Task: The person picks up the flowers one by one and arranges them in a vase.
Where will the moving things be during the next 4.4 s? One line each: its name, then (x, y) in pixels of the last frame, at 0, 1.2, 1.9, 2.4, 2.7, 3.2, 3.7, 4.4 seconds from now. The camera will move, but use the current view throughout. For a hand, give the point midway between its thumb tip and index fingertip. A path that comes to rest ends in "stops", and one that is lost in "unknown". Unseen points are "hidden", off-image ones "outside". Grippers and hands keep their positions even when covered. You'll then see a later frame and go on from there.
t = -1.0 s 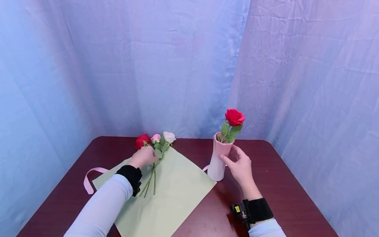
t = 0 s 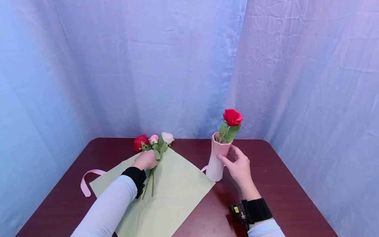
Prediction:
white rose with leafy stem: (167, 140) (177, 140) (175, 124) (174, 122) (174, 121) (170, 119) (166, 113) (152, 110)
left hand: (155, 163) (160, 160) (166, 153) (169, 150) (170, 149) (172, 147) (170, 145) (166, 139)

